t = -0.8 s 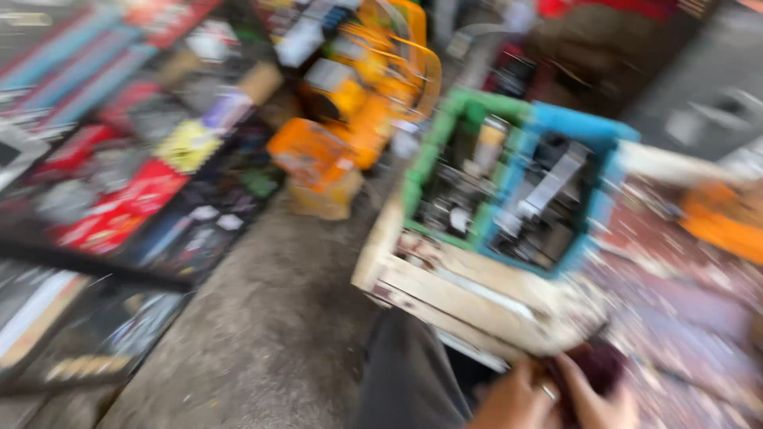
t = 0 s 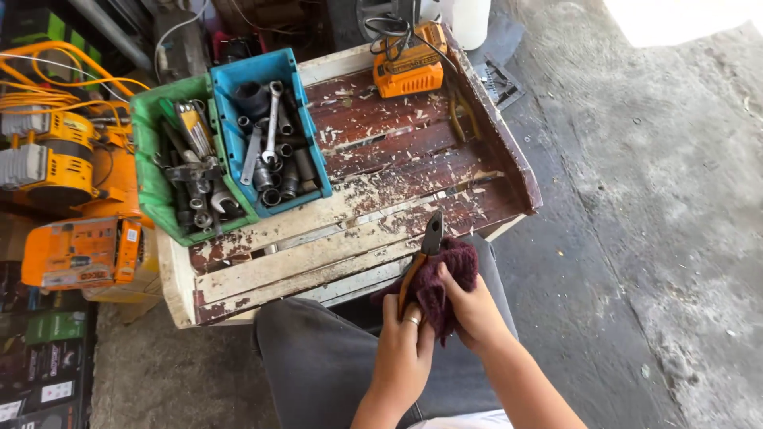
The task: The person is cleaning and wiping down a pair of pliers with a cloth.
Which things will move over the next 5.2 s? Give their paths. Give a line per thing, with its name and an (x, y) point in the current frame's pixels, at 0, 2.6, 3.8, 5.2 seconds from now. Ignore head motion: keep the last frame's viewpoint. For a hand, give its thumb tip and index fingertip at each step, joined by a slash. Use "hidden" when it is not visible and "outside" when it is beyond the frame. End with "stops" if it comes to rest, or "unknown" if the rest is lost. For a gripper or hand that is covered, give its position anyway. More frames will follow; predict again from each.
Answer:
orange-handled pliers: (421, 256) hidden (394, 275) (388, 248)
maroon cloth: (444, 284) (400, 288) (425, 303) (411, 290)
left hand: (428, 322)/(428, 306) (380, 331)/(373, 300) (397, 339)/(391, 318) (396, 327)/(384, 318)
right hand: (439, 267)/(429, 264) (400, 254)/(387, 264) (409, 286)/(415, 295) (399, 267)/(401, 281)

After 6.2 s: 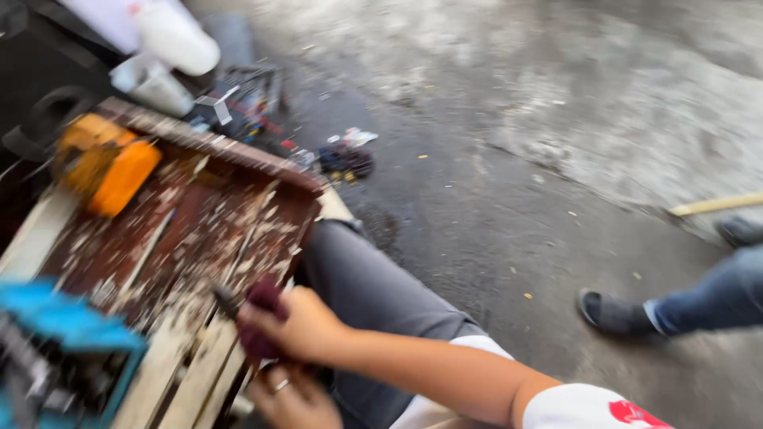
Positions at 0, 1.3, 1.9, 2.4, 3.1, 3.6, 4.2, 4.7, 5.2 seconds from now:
orange-handled pliers: (234, 310) (241, 325) (247, 333) (246, 347) (240, 334) (198, 427) outside outside (210, 408)
maroon cloth: (262, 322) (274, 331) (292, 329) (292, 339) (290, 346) (288, 393) (316, 349) (275, 428) (292, 397)
left hand: (294, 374)/(291, 375) (284, 367)/(276, 363) (297, 372)/(284, 360) (297, 384)/(292, 365) outside/(224, 416) outside/(224, 419) outside outside (213, 427)/(235, 404)
right hand: (237, 320)/(264, 332) (257, 351)/(271, 345) (275, 331)/(274, 326) (268, 335)/(277, 336) (281, 354)/(281, 346) (288, 421)/(277, 406) (325, 369)/(331, 363) outside (288, 406)/(286, 408)

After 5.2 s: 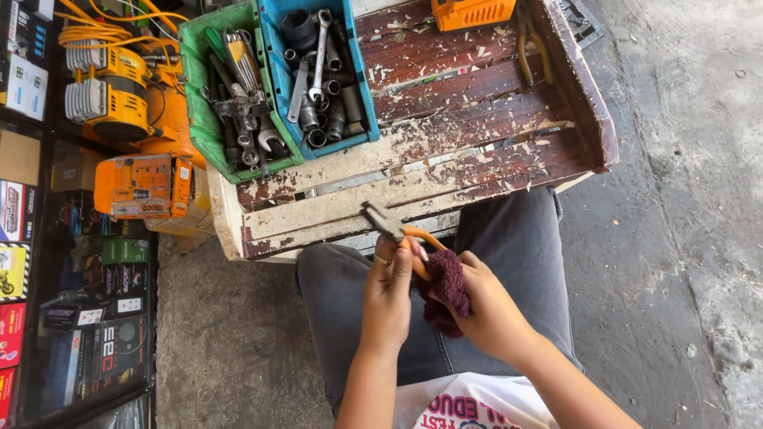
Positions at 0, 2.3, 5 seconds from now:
orange-handled pliers: (408, 238) (399, 239) (422, 233)
maroon cloth: (445, 290) (471, 248) hidden
left hand: (403, 252)/(419, 253) (422, 246)/(419, 235) (418, 227)/(437, 237)
right hand: (436, 292)/(434, 292) (457, 247)/(459, 223) unknown

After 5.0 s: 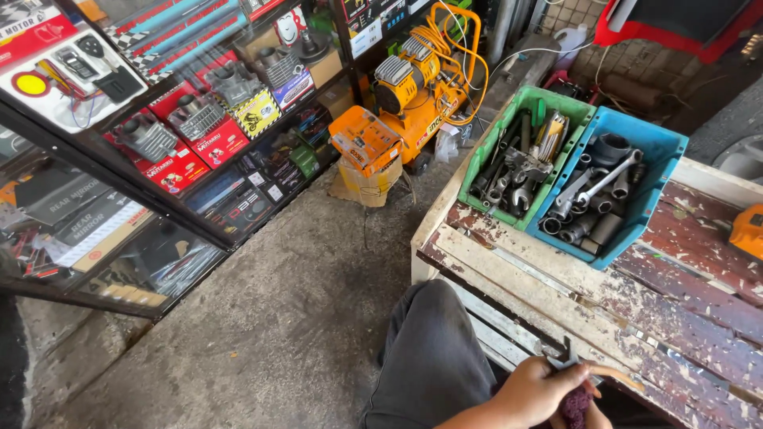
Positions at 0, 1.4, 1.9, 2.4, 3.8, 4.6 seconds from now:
orange-handled pliers: (584, 371) (560, 346) hidden hidden (582, 388) (593, 391)
maroon cloth: hidden hidden (639, 409) (586, 416) outside outside
left hand: (586, 363)/(595, 386) (571, 356)/(587, 373) (588, 425)/outside (530, 426)/(546, 413) (568, 424)/(575, 410) (568, 423)/(580, 408)

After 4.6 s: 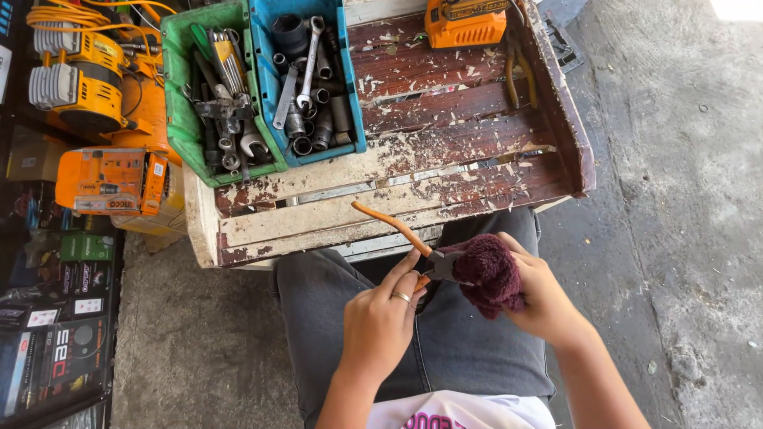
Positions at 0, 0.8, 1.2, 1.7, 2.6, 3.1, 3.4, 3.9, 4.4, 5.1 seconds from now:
orange-handled pliers: (420, 253) (414, 268) (423, 261) (436, 260) (425, 268) (422, 259) (417, 267) (408, 292) (423, 269) (413, 264)
maroon cloth: (486, 274) (533, 291) (496, 288) (529, 271) (472, 266) (467, 285) (460, 274) (432, 278) (450, 292) (440, 314)
left hand: (421, 291)/(420, 273) (421, 287)/(423, 278) (428, 287)/(426, 279) (434, 292)/(435, 271) (426, 290)/(433, 287) (424, 281)/(427, 276) (406, 288)/(420, 293) (400, 300)/(410, 308) (419, 283)/(410, 264) (424, 262)/(419, 247)
right hand: (490, 281)/(487, 283) (539, 304)/(547, 274) (495, 312)/(496, 299) (535, 265)/(536, 260) (476, 302)/(479, 280) (476, 283)/(465, 266) (463, 281)/(459, 278) (443, 293)/(434, 289) (439, 284)/(432, 275) (415, 279)/(412, 271)

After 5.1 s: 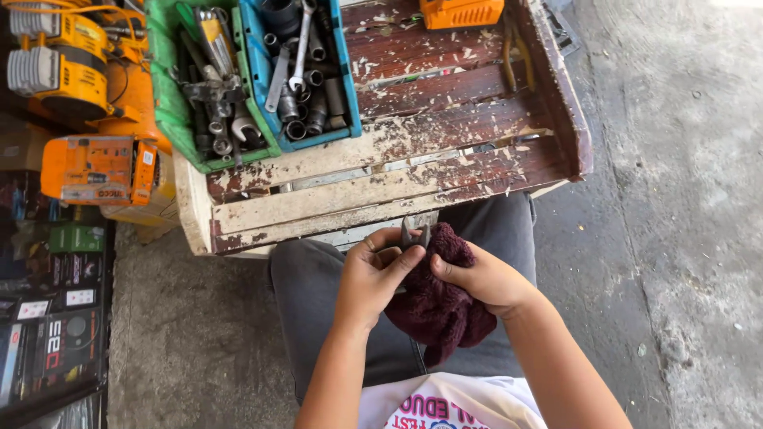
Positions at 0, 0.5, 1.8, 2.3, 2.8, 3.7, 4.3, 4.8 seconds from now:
orange-handled pliers: (412, 247) (399, 248) (397, 257) (407, 275) (399, 275) (394, 276) (395, 275) (383, 261)
maroon cloth: (439, 298) (438, 307) (458, 344) (451, 335) (442, 317) (427, 129) stops
left hand: (424, 245)/(419, 230) (395, 230)/(394, 222) (389, 240)/(392, 232) (397, 261)/(408, 246) (385, 260)/(395, 251) (371, 250)/(382, 244) (371, 251)/(382, 245) (363, 259)/(368, 256)
right hand: (414, 262)/(411, 255) (414, 267)/(411, 257) (452, 304)/(438, 296) (445, 286)/(420, 299) (411, 277)/(418, 292) unknown

